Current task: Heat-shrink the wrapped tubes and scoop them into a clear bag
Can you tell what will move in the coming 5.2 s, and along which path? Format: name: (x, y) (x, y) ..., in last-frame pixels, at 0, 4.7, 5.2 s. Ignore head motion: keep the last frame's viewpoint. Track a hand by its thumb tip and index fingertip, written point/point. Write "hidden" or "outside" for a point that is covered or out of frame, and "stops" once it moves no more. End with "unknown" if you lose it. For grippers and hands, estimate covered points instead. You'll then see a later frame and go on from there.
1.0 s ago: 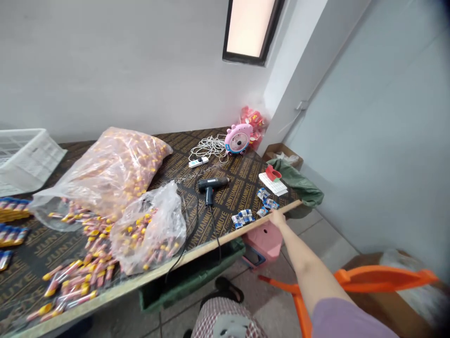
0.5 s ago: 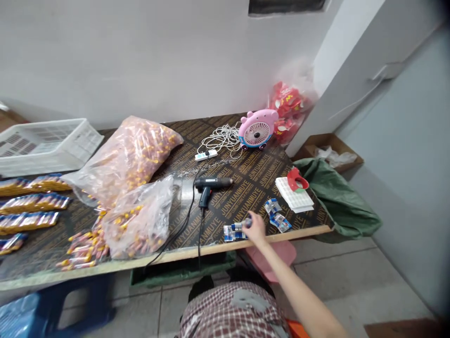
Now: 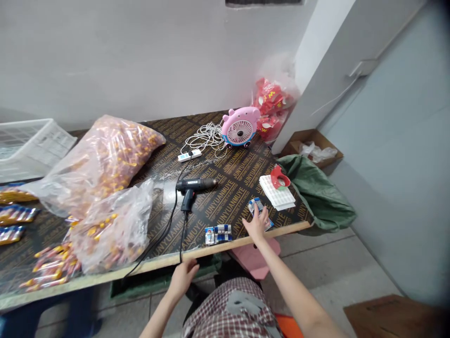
black heat gun: (193, 187) outside outside
right hand: (244, 217)/(254, 204) outside outside

